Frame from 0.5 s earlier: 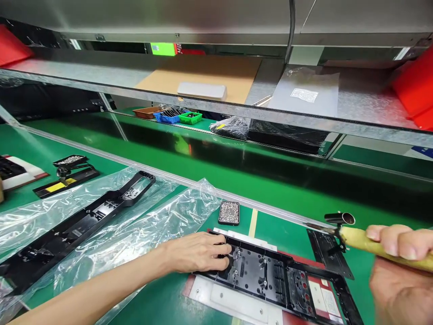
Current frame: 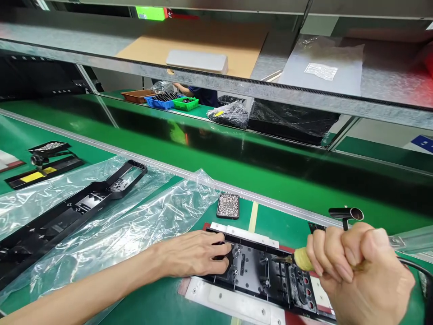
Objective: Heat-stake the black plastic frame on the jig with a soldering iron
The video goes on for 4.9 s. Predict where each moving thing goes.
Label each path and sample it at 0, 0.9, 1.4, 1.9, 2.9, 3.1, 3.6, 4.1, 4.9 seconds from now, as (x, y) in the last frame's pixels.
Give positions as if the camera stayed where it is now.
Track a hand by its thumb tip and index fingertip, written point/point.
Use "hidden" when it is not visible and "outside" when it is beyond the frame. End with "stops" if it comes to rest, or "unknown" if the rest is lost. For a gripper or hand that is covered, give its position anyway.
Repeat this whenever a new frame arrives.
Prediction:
yellow-handled soldering iron: (318, 260) (293, 252) (283, 247) (281, 248) (278, 247) (277, 247) stops
right hand: (359, 228)/(360, 266) (319, 221)/(319, 257) (301, 214)/(306, 248) (298, 219)/(309, 251) (297, 221)/(307, 254) (295, 223)/(305, 254) (291, 219)/(304, 252) stops

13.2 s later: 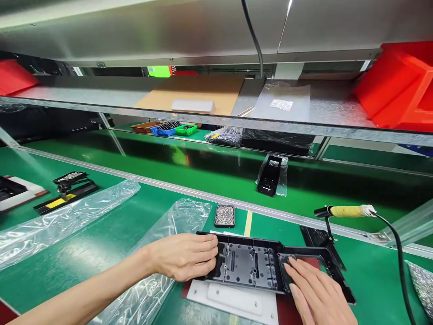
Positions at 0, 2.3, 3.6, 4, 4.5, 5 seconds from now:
long black plastic frame: (271, 267) (257, 265) (263, 270) stops
left hand: (207, 267)/(215, 263) (217, 290)/(216, 239) (203, 238)/(208, 225) (214, 237)/(222, 229) (205, 237)/(216, 230) (205, 235)/(216, 231)
right hand: (294, 293)/(287, 267) (261, 252)/(256, 245) (230, 206)/(236, 211) (267, 265)/(269, 267) (264, 282)/(262, 280) (263, 284)/(262, 277)

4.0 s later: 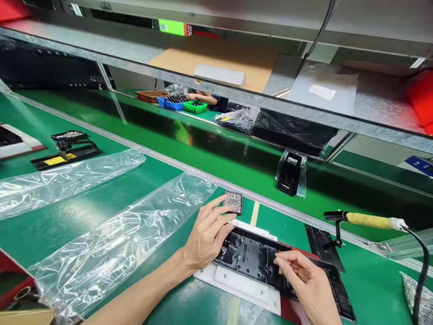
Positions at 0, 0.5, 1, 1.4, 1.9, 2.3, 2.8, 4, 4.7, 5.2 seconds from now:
yellow-handled soldering iron: (369, 220) (369, 220) (369, 220) (369, 220) (369, 220) (367, 214) hidden (295, 252) (291, 258) hidden
left hand: (228, 224)/(238, 218) (219, 222)/(232, 218) (219, 221)/(231, 218) (221, 220)/(232, 218) (220, 217)/(230, 216) (261, 283)/(270, 269) (263, 285)/(269, 271) (234, 240)/(244, 234) (226, 208)/(232, 203) (233, 200)/(232, 203)
right hand: (280, 259)/(278, 260) (272, 274)/(270, 271) (271, 275)/(271, 269) (278, 279)/(271, 271) (341, 250)/(333, 243) (369, 208)/(372, 207) unknown

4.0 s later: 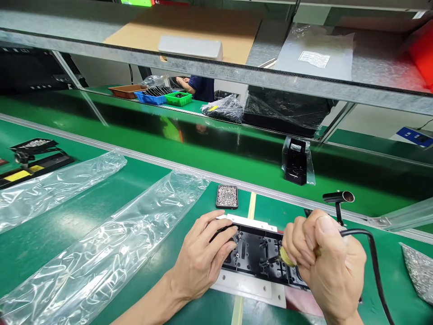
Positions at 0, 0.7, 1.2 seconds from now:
left hand: (228, 239)/(238, 232) (218, 205)/(224, 199) (227, 194)/(227, 197)
right hand: (321, 218)/(320, 254) (305, 220)/(307, 251) unknown

